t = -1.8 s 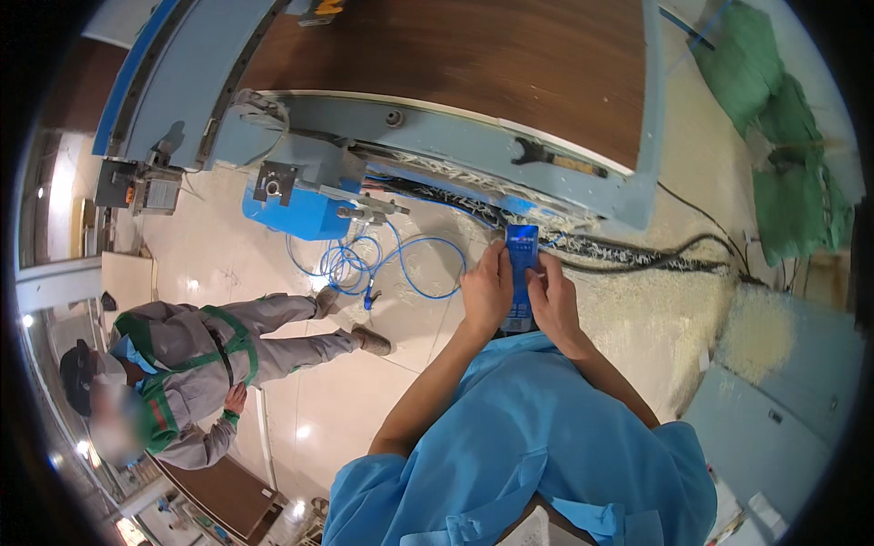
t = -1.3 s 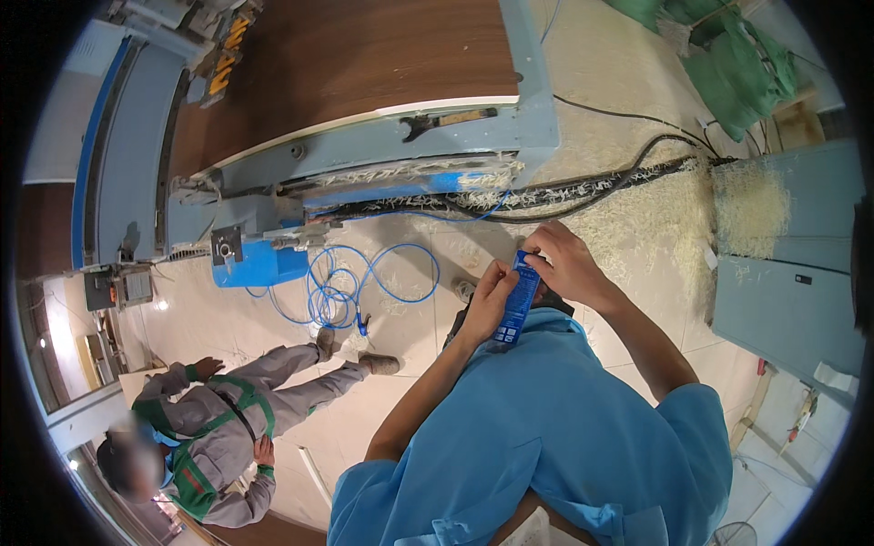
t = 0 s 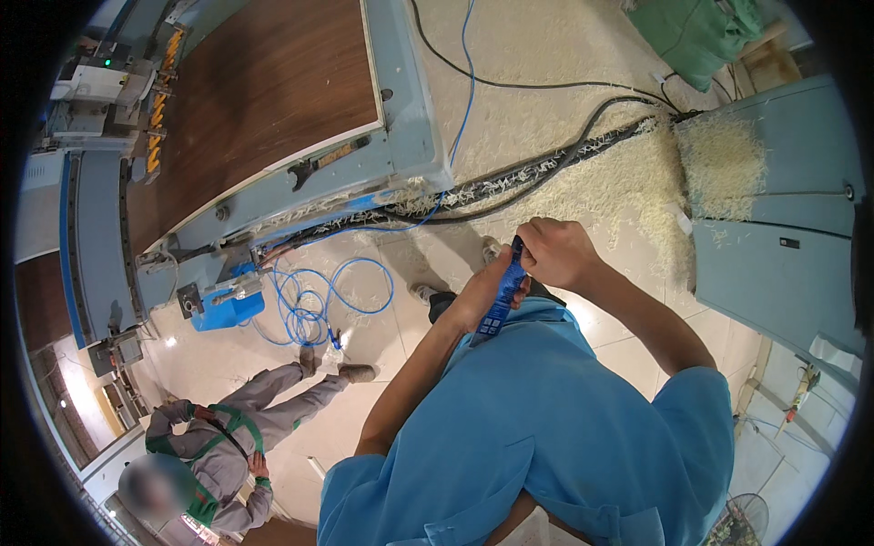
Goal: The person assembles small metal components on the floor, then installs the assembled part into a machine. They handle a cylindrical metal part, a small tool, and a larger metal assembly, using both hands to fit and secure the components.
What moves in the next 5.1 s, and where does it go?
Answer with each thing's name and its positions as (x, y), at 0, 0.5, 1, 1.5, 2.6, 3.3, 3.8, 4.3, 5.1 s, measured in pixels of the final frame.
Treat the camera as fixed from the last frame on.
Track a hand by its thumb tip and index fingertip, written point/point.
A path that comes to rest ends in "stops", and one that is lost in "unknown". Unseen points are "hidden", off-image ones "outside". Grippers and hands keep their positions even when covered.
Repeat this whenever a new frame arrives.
blue plastic packet: (504, 292) (503, 289) (510, 239) (506, 254) (533, 275) (493, 279) (498, 264) (598, 47) (546, 35)
long steel router bit: hidden hidden hidden hidden hidden hidden hidden (454, 296) (523, 249)
left hand: (504, 244)/(527, 276) (502, 237)/(525, 268) (502, 251)/(505, 245) (516, 270)/(495, 236) (537, 299)/(517, 264) (486, 247)/(517, 267) (496, 228)/(525, 260) (443, 247)/(486, 277) (534, 218)/(505, 182)
right hand: (526, 250)/(531, 241) (523, 248)/(531, 243) (520, 234)/(521, 228) (527, 249)/(519, 253) (544, 267)/(548, 277) (528, 237)/(523, 226) (533, 222)/(534, 210) (636, 75)/(632, 72) (517, 218)/(497, 215)

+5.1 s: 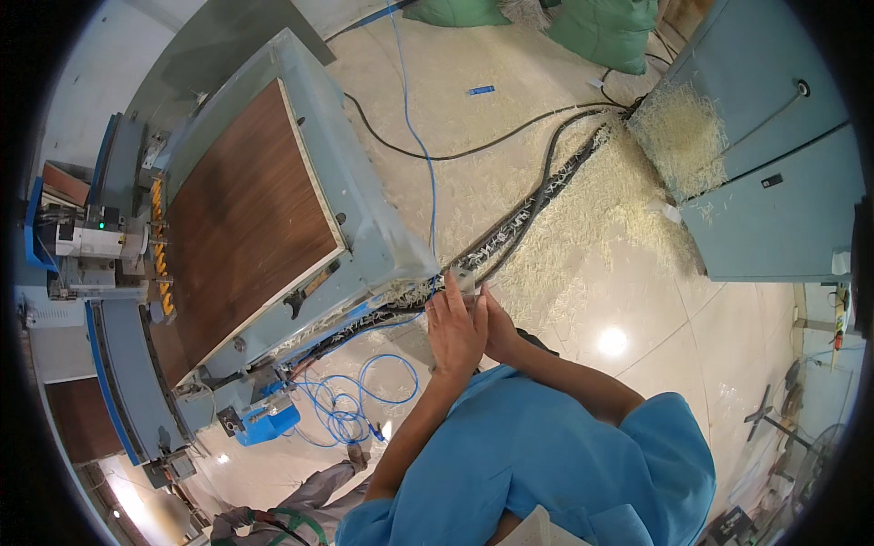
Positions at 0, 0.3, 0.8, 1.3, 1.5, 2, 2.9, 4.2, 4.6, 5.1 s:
long steel router bit: (494, 321) (511, 303) (490, 292) (338, 384) (320, 406) (286, 394) (235, 372) (305, 489) (308, 489) (311, 482)
round metal collet nut: (240, 344) (240, 344) (240, 344) (240, 344) (240, 344) (240, 344) (242, 380) (310, 486) stops
left hand: (482, 299)/(447, 276) (478, 304)/(469, 283) (436, 243)/(432, 225) (352, 403)/(330, 393) (328, 418)/(313, 412) (272, 390)/(275, 388) (233, 383)/(240, 372) (305, 494)/(302, 482) stops
right hand: (477, 298)/(459, 301) (530, 283)/(516, 291) (496, 282)/(481, 273) (339, 376)/(331, 378) (322, 396)/(319, 400) (283, 395)/(272, 385) (234, 374)/(238, 373) (306, 489)/(306, 486) (308, 490)/(310, 486) (312, 484)/(313, 479)

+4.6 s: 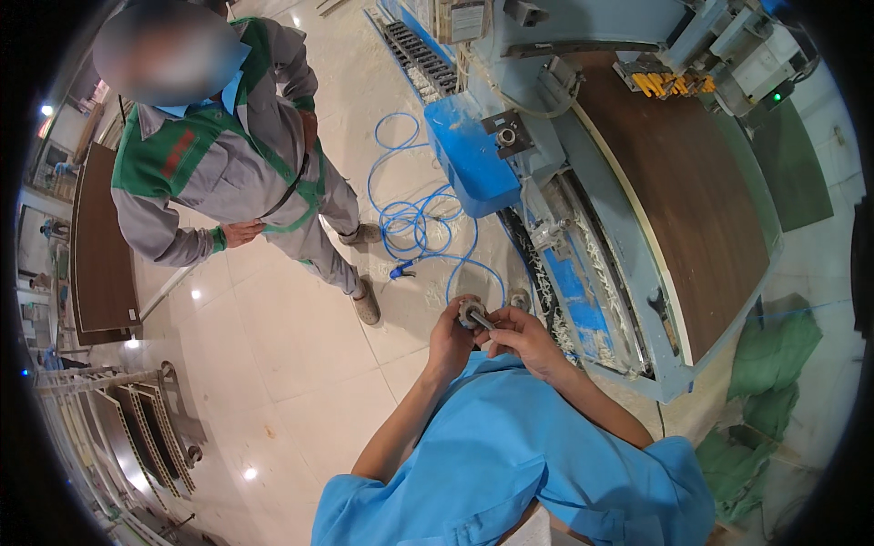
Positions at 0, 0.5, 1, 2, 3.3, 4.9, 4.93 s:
long steel router bit: (483, 322) (488, 320) (481, 323) (504, 306) (608, 486) hidden hidden
round metal collet nut: (471, 314) (475, 314) (469, 316) (470, 298) (611, 477) hidden hidden
left hand: (454, 302)/(476, 299) (459, 299)/(482, 300) (459, 305)/(478, 304) (454, 285)/(468, 277) (608, 484)/(609, 477) outside outside
right hand: (493, 332)/(485, 323) (494, 331)/(490, 322) (487, 331)/(486, 325) (499, 314)/(496, 300) (606, 488)/(609, 481) unknown

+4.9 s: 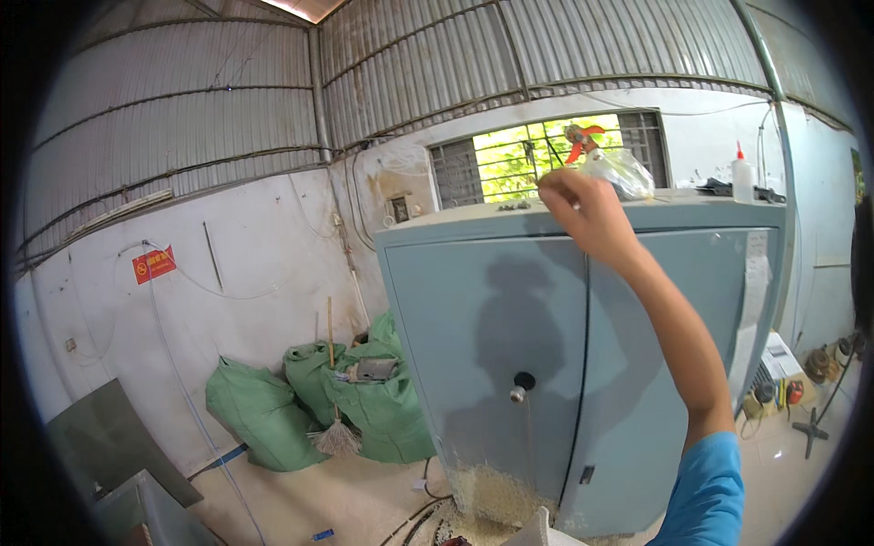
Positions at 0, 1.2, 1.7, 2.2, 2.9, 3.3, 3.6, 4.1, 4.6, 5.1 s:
short metal cylindrical sleeve: hidden hidden hidden hidden (523, 205) (523, 205) (526, 204) (509, 199) (507, 199) (485, 185)
small thin metal pin tool: hidden hidden hidden hidden hidden hidden hidden (509, 192) (505, 193) (484, 173)
left hand: (467, 541)/(472, 536) (471, 472)/(476, 470) (472, 472)/(476, 469) (472, 475)/(476, 473) (472, 479)/(475, 476) (472, 482)/(475, 479) (471, 486)/(474, 482) (470, 491)/(473, 487) (467, 491)/(470, 490) (461, 505)/(461, 508)
right hand: (549, 202)/(546, 194) (522, 200)/(526, 203) (506, 211)/(509, 208) (502, 209)/(504, 209) (507, 199)/(517, 200) (525, 204)/(529, 204) (522, 205)/(525, 204) (515, 197)/(516, 192) (513, 197)/(512, 191) (491, 176)/(492, 170)

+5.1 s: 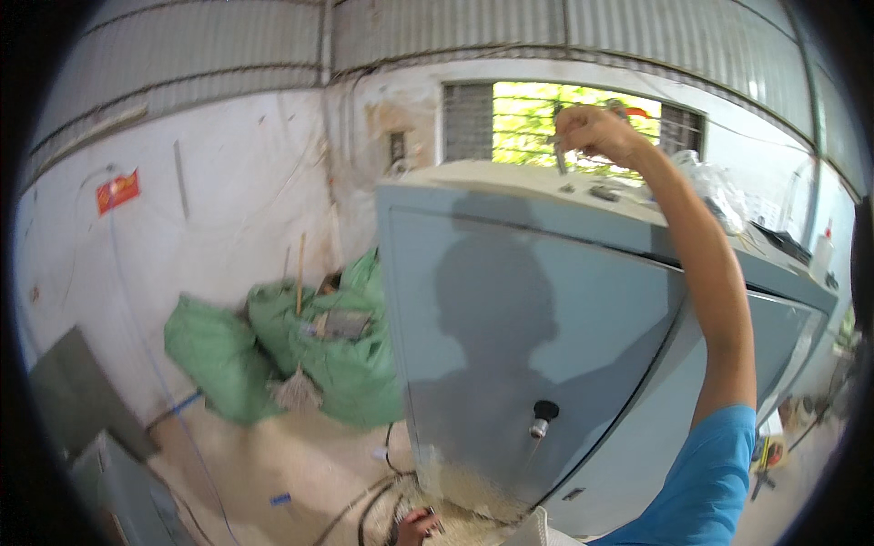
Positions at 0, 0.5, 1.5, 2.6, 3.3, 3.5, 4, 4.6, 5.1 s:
long steel router bit: (436, 520) outside hidden hidden hidden hidden hidden hidden hidden
short metal cylindrical sleeve: (561, 160) (329, 499) hidden hidden hidden hidden hidden hidden hidden
small thin metal pin tool: (552, 139) (602, 491) hidden hidden hidden hidden hidden hidden hidden
left hand: (436, 514)/(435, 515) outside unknown
right hand: (562, 147)/(563, 139) (312, 465)/(302, 459) unknown

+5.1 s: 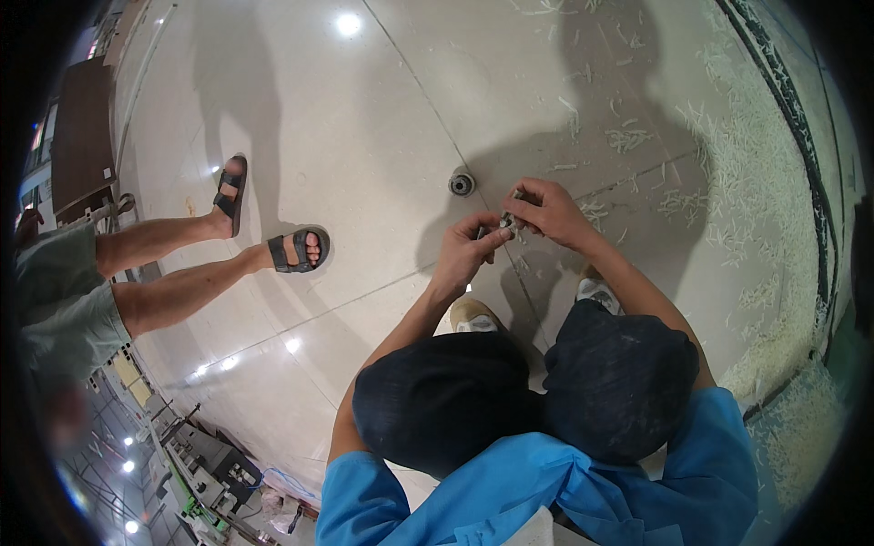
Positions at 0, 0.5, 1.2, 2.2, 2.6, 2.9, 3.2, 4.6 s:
long steel router bit: (479, 236) (482, 239) (484, 244) hidden hidden hidden (494, 266) (492, 263)
short metal cylindrical sleeve: (507, 224) (506, 222) (502, 221) hidden hidden hidden (523, 246) (513, 253)
small thin metal pin tool: (516, 199) (511, 199) (503, 198) hidden hidden hidden (524, 225) (521, 223)
left hand: (507, 232)/(506, 221) (506, 230)/(506, 219) (502, 228)/(503, 215) (535, 218)/(541, 212) (519, 217)/(524, 216) (520, 233)/(520, 232) (515, 238)/(524, 231) (514, 246)/(517, 235)
right hand: (506, 203)/(511, 208) (503, 205)/(511, 209) (495, 206)/(498, 209) (530, 207)/(539, 214) (520, 202)/(523, 205) (521, 213)/(529, 214) (521, 216)/(520, 218) (521, 227)/(515, 223)

